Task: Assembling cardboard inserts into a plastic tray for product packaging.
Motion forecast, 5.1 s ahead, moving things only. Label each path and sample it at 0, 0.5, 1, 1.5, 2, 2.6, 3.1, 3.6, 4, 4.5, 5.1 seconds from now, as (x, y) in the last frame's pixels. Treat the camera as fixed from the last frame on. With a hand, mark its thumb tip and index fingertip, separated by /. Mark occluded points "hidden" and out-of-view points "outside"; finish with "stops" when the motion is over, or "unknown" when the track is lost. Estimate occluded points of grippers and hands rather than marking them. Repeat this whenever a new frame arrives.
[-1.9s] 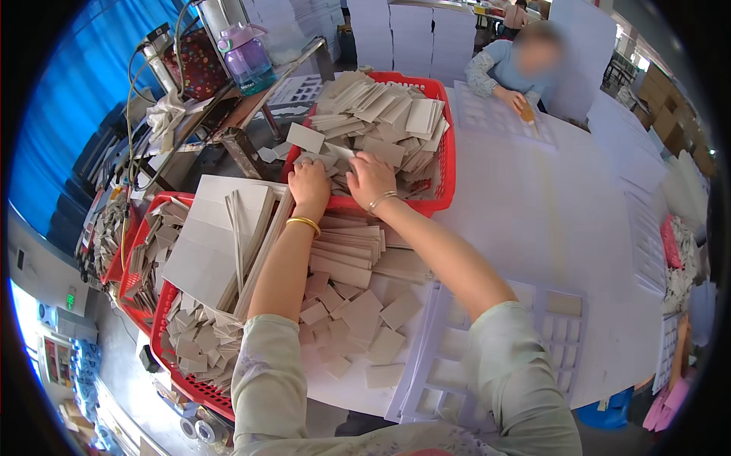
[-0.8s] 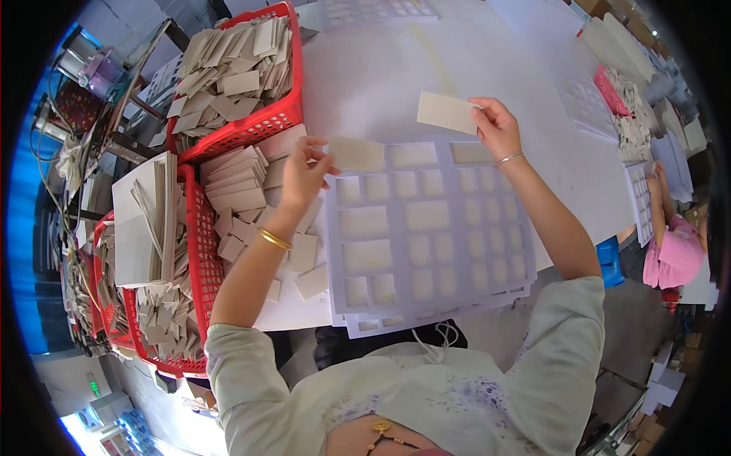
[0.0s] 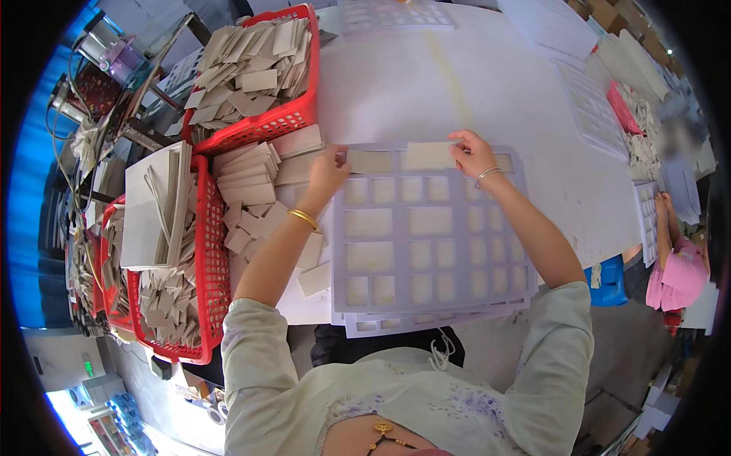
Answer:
small cardboard insert: hidden hidden hidden hidden hidden (146, 319) (150, 315) (270, 227) (360, 189) (359, 190) hidden
small cardboard insert: hidden hidden hidden hidden hidden (161, 297) (168, 268) (375, 184) (384, 190) (380, 193) hidden
left hand: (346, 165)/(345, 149) (348, 177)/(353, 165) (283, 279)/(281, 269) (153, 314)/(141, 311) (156, 313)/(153, 309) (155, 314)/(152, 310) (144, 316)/(141, 312) (276, 215)/(275, 204) (352, 178)/(353, 175) (353, 179)/(355, 175) (349, 209)/(362, 202)
right hand: (449, 147)/(448, 142) (437, 157)/(435, 149) (438, 160)/(436, 161) (318, 172)/(312, 167) (201, 329)/(189, 310) (187, 290)/(188, 289) (188, 240)/(188, 237) (397, 161)/(394, 158) (395, 175)/(392, 172) (391, 183)/(392, 175) (395, 195)/(390, 195)

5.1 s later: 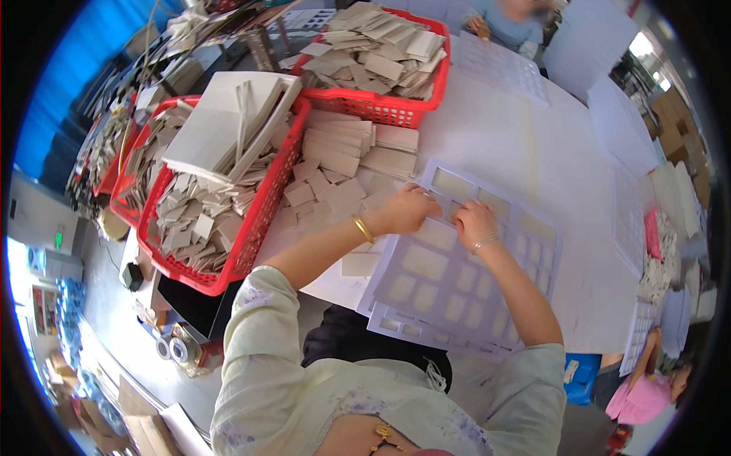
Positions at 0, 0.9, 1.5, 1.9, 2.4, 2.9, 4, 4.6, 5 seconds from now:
small cardboard insert: hidden (208, 224) (195, 220) (216, 226) (474, 221) (480, 224) hidden (481, 223) (481, 223)
small cardboard insert: hidden hidden (230, 214) (441, 214) (500, 234) (496, 234) hidden (499, 233) (499, 233)
rectangular cardboard insert: (359, 264) (359, 264) (359, 264) (359, 264) (359, 264) (359, 264) (359, 264) (362, 266) (343, 248)
rectangular cardboard insert: (385, 200) (385, 200) (385, 200) (385, 200) (385, 200) (385, 200) (385, 200) (389, 194) (404, 211)
left hand: (419, 216)/(434, 215) (219, 230)/(210, 220) (193, 217)/(191, 211) (220, 215)/(221, 207) (461, 215)/(468, 206) (474, 212)/(479, 210) (348, 270)/(348, 251) (351, 274)/(352, 256) (327, 255)/(327, 246)
right hand: (459, 223)/(454, 221) (236, 229)/(234, 212) (245, 210)/(249, 208) (453, 213)/(456, 207) (508, 225)/(505, 223) (499, 230)/(498, 225) (483, 221)/(480, 213) (373, 222)/(372, 216) (419, 212)/(420, 200)

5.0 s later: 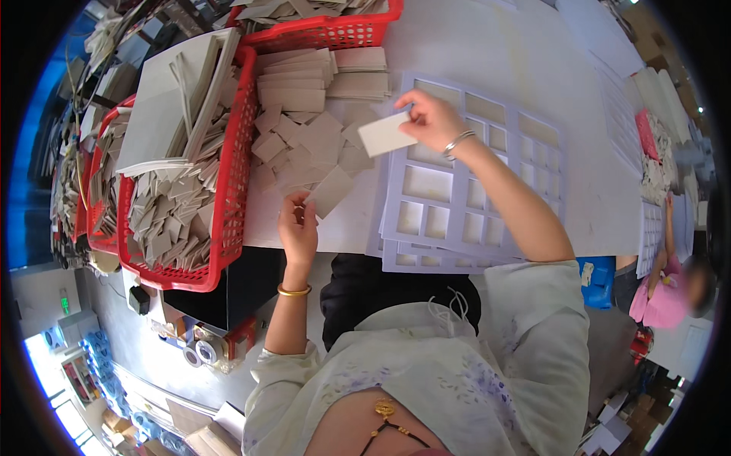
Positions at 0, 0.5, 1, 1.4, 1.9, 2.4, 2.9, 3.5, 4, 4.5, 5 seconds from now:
rectangular cardboard insert: (330, 192) (426, 185) stops
rectangular cardboard insert: (387, 133) (461, 137) (432, 151) (425, 151) (429, 151) stops
small cardboard insert: hidden (300, 200) (300, 200) (300, 200) (300, 200) (305, 218) (316, 218) (409, 217) stops
small cardboard insert: hidden hidden hidden hidden hidden hidden (348, 150) (437, 221) stops
left hand: (315, 204)/(312, 196) (404, 175)/(406, 167) (399, 191)/(405, 184) (368, 199)/(373, 194) (307, 213)/(290, 200) (313, 225)/(298, 214) (311, 224)/(309, 218) (403, 207)/(406, 202) (400, 216)/(409, 211) (397, 232)/(389, 196) (395, 238)/(378, 194)
right hand: (404, 131)/(401, 118) (478, 135)/(476, 126) (450, 146)/(447, 141) (445, 152)/(443, 151) (391, 150)/(388, 148) (291, 194)/(293, 191) (358, 148)/(358, 140) (447, 212)/(446, 208) (441, 217)/(442, 215) (507, 221)/(515, 203) (560, 252)/(567, 247)

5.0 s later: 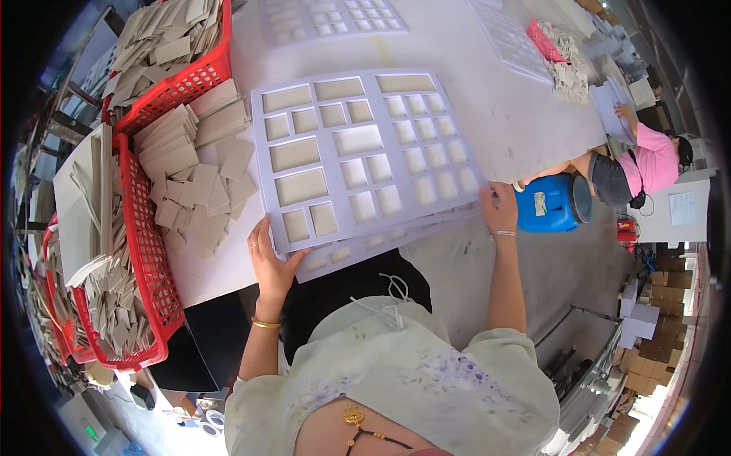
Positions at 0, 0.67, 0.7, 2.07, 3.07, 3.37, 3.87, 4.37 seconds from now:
rectangular cardboard insert: (287, 98) (454, 76) (464, 78) hidden hidden hidden hidden hidden
rectangular cardboard insert: (339, 88) (490, 84) (499, 87) hidden hidden hidden hidden hidden
small cardboard insert: (276, 127) (452, 94) (461, 95) hidden hidden hidden hidden hidden
small cardboard insert: (305, 121) (470, 98) (480, 98) hidden hidden hidden hidden hidden
small cardboard insert: (332, 115) (490, 99) (499, 101) hidden hidden hidden hidden hidden
small cardboard insert: (359, 111) (504, 103) (512, 105) hidden hidden hidden hidden hidden
rectangular cardboard insert: (302, 186) (471, 139) (480, 137) hidden hidden hidden hidden hidden
rectangular cardboard insert: (294, 153) (465, 115) (474, 115) hidden hidden hidden hidden hidden
small cardboard insert: (296, 226) (469, 165) (478, 162) hidden hidden hidden hidden hidden
small cardboard insert: (323, 219) (487, 165) (495, 162) hidden hidden hidden hidden hidden
white compartment tray: (365, 154) (506, 127) (514, 129) stops
long cardboard insert: hidden hidden hidden (188, 126) (202, 182) (220, 179) (224, 199) (228, 201)
long cardboard insert: hidden hidden hidden hidden hidden hidden (232, 201) (217, 200)
left hand: (303, 249)/(266, 217) (303, 249)/(274, 218) (303, 249)/(274, 218) (313, 252)/(289, 222) (250, 205)/(250, 206) (250, 218)/(247, 224) (250, 232)/(243, 231) (237, 226)/(232, 234)
right hand: (481, 189)/(487, 180) (585, 176)/(583, 176) (588, 178)/(585, 178) (207, 148)/(208, 140) (228, 183)/(229, 175) (241, 172)/(236, 177) (248, 188)/(242, 196) (264, 203)/(268, 203)

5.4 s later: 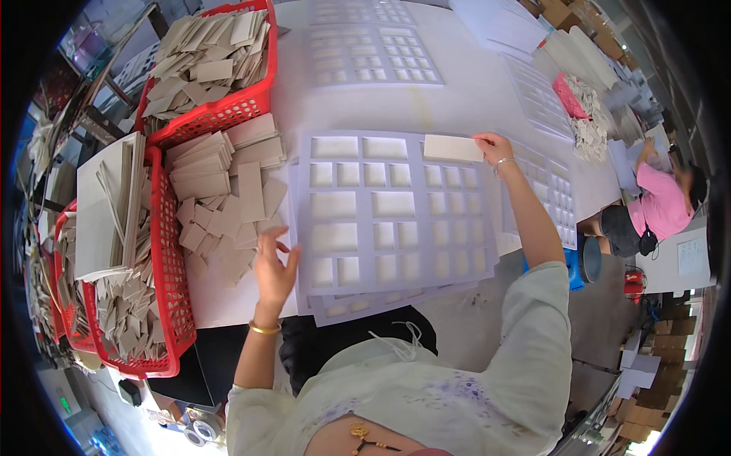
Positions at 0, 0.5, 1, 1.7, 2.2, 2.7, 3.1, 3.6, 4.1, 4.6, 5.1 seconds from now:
long cardboard insert: (452, 147) (445, 157) (439, 154) (450, 157) stops
rectangular cardboard insert: (214, 71) (214, 71) (214, 71) (214, 71) (213, 74) (219, 80) (218, 70) (366, 121) (384, 151) stops
rectangular cardboard insert: hidden hidden hidden hidden hidden hidden hidden (194, 71) (330, 151) (330, 153) (339, 150)
left hand: (295, 248)/(284, 230) (308, 267)/(299, 249) (303, 270)/(296, 251) (207, 101)/(201, 97) (224, 116)/(210, 107) (222, 112)/(217, 102) (220, 113)/(223, 109) (194, 89)/(185, 77) (309, 150)/(314, 141) (310, 144)/(315, 138) (316, 159)/(328, 151)
right hand: (475, 140)/(471, 138) (465, 151)/(461, 148) (465, 152)/(458, 149) (348, 82)/(342, 79) (242, 87)/(234, 82) (242, 99)/(239, 90) (237, 77)/(237, 74) (385, 111)/(386, 106) (396, 144)/(393, 144) (397, 147)/(394, 145) (398, 150)/(392, 147)

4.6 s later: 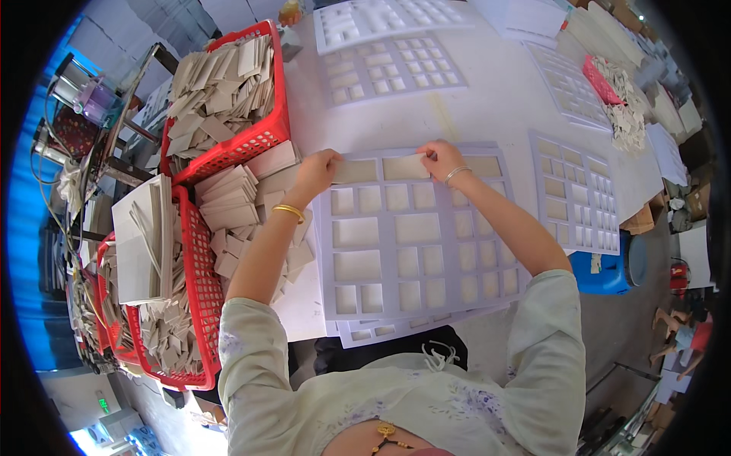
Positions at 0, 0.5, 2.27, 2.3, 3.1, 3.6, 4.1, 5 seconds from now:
bunch of small cardboard inserts: hidden hidden (183, 300) (183, 300) (171, 310) (199, 295) (301, 261) (333, 202)
left hand: (333, 164)/(338, 157) (339, 180)/(351, 170) (185, 302)/(174, 299) (186, 303)/(175, 300) (170, 317)/(166, 316) (188, 299)/(182, 292) (288, 258)/(287, 249) (322, 198)/(320, 198)
right hand: (423, 159)/(419, 157) (423, 163)/(417, 159) (370, 149)/(370, 134) (370, 151)/(370, 136) (370, 199)/(358, 181) (291, 287)/(271, 271) (323, 261)/(309, 243) (379, 202)/(376, 198)

